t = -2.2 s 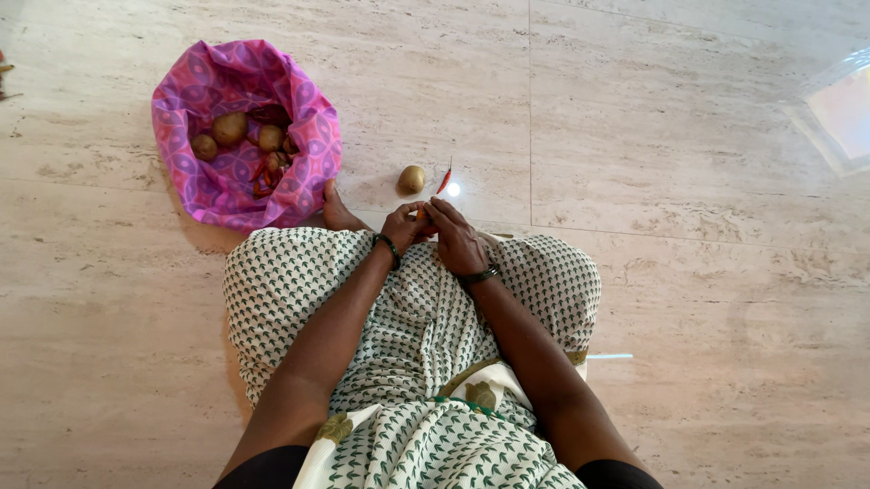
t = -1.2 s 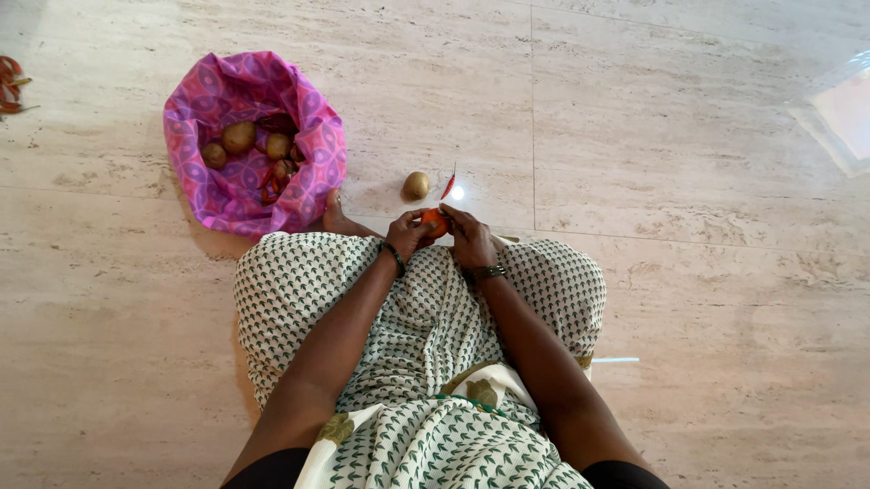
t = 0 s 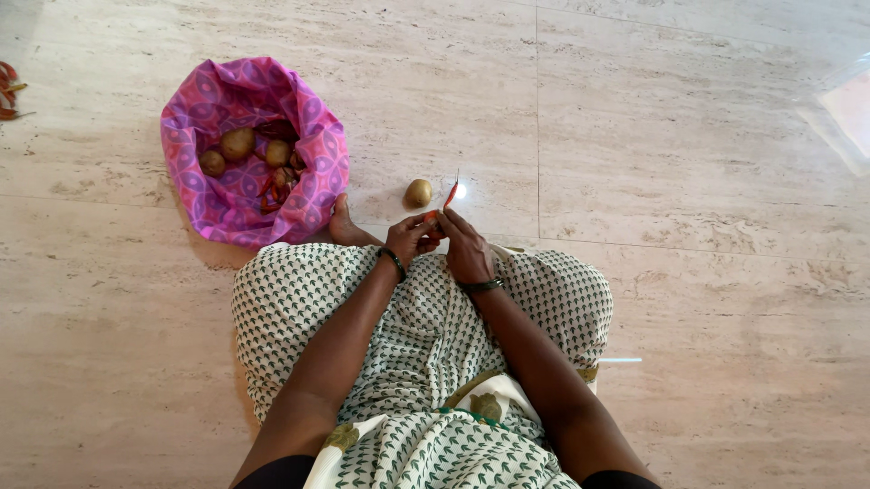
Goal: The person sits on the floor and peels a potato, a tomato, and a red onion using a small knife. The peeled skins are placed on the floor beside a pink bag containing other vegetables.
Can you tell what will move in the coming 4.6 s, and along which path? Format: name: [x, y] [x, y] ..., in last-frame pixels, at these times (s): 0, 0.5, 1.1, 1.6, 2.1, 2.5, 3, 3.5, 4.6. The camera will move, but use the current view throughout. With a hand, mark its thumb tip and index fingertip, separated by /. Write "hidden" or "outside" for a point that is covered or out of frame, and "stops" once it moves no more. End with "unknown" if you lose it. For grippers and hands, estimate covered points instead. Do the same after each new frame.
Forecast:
right hand: [456, 237]/[439, 211] [461, 240]/[439, 214] [457, 230]/[438, 205] [453, 227]/[436, 204] [451, 234]/[431, 211] [455, 223]/[446, 203] [455, 223]/[442, 204] [451, 223]/[435, 201] [456, 218]/[443, 198]

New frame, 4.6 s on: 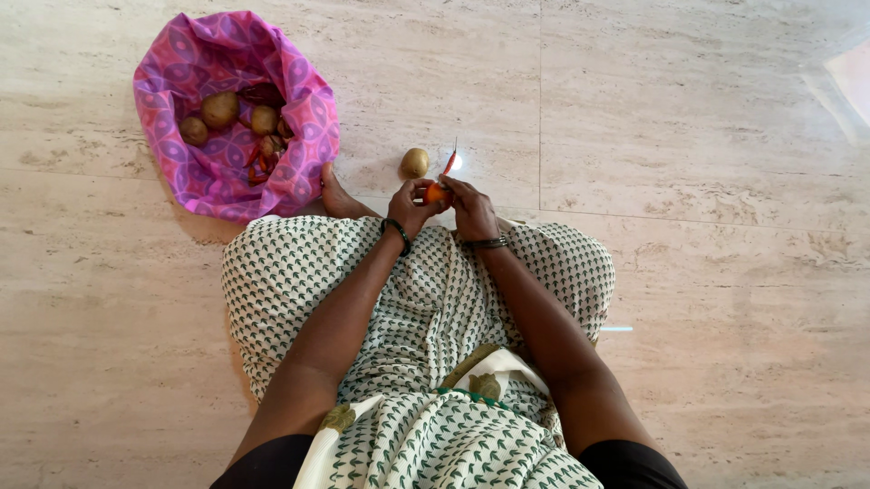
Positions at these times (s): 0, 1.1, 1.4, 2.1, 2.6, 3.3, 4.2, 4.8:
left hand: [443, 202]/[430, 184] [434, 188]/[429, 180] [427, 183]/[429, 179] [423, 179]/[426, 176] [431, 183]/[433, 180] [434, 190]/[429, 178] [445, 204]/[432, 187] [440, 194]/[432, 182]

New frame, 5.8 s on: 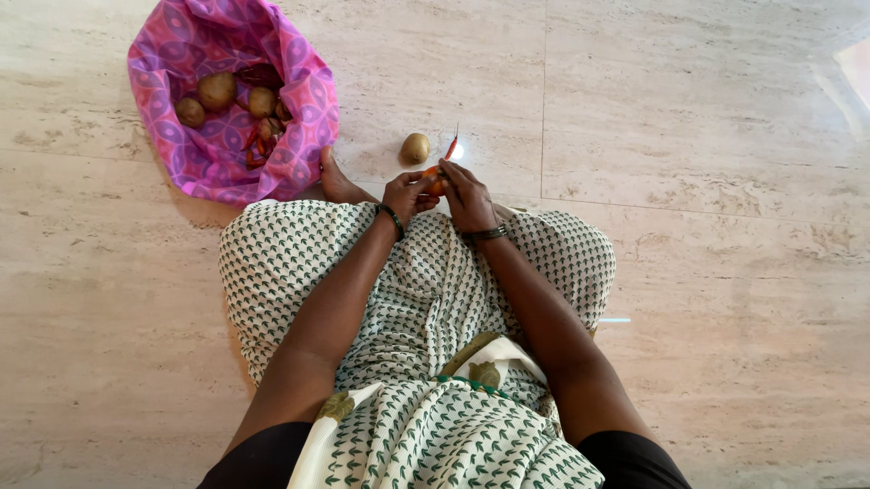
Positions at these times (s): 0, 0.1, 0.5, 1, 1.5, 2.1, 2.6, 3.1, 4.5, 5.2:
red-orange tomato: [435, 181] [432, 180] [453, 175] [488, 159] stops
small dark olive cloth: [444, 179] [441, 180] [470, 167] [501, 151] [503, 158] [502, 167] [485, 172] [480, 169] [449, 173] [452, 182]
left hand: [432, 175]/[428, 175] [427, 173]/[426, 174] [432, 175]/[435, 172] [438, 186]/[439, 187] [434, 188]/[434, 189] [254, 92]/[257, 83] [259, 126]/[239, 128] [269, 137]/[254, 138] [447, 176]/[443, 176] [429, 169]/[428, 172]
right hand: [445, 179]/[442, 155] [442, 186]/[441, 158] [457, 170]/[459, 162] [487, 154]/[497, 147] [499, 155]/[501, 152] [497, 164]/[496, 158] [482, 170]/[480, 165] [478, 171]/[476, 164] [450, 179]/[446, 164] [443, 183]/[440, 182]

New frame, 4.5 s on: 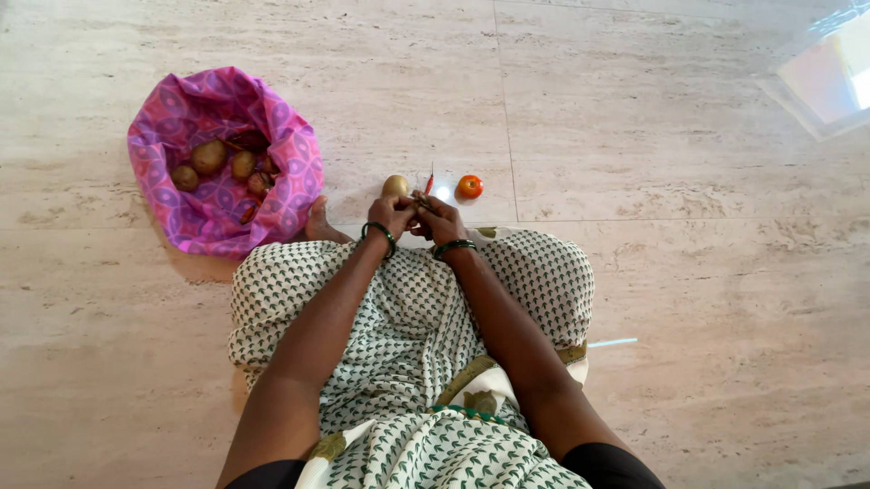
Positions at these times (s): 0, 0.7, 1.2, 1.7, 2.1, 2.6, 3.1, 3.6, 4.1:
left hand: [418, 205]/[415, 205] [401, 201]/[400, 204] [400, 199]/[399, 202] [399, 198]/[399, 201] [402, 197]/[401, 202] [403, 199]/[401, 205] [404, 197]/[402, 204] [412, 201]/[409, 209] [408, 205]/[410, 208]

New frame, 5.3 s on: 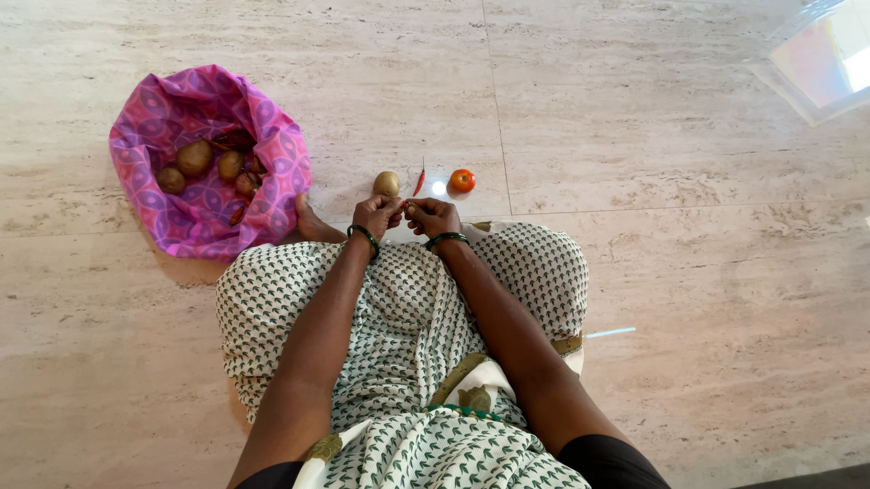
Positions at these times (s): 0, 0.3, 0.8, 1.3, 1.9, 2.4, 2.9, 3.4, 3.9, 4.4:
red chili pepper: [402, 206] [403, 206] [403, 200] [412, 206] [434, 191] stops
small dark olive cloth: [412, 209] [412, 209] [417, 207] [490, 180] [473, 190] [467, 198] [466, 197] [467, 200] [517, 181] [480, 198]
left hand: [399, 198]/[399, 204] [396, 199]/[398, 201] [393, 193]/[393, 197] [411, 198]/[404, 199] [406, 169]/[403, 162] [214, 166]/[205, 167] [270, 180]/[261, 176] [265, 174]/[258, 172] [259, 184]/[240, 186] [304, 145]/[302, 155]
right hand: [410, 207]/[407, 203] [411, 206]/[407, 204] [416, 203]/[414, 201] [491, 169]/[489, 163] [474, 175]/[471, 169] [466, 184]/[463, 181] [465, 185]/[464, 182] [467, 186]/[466, 184] [521, 163]/[520, 161] [486, 178]/[481, 175]

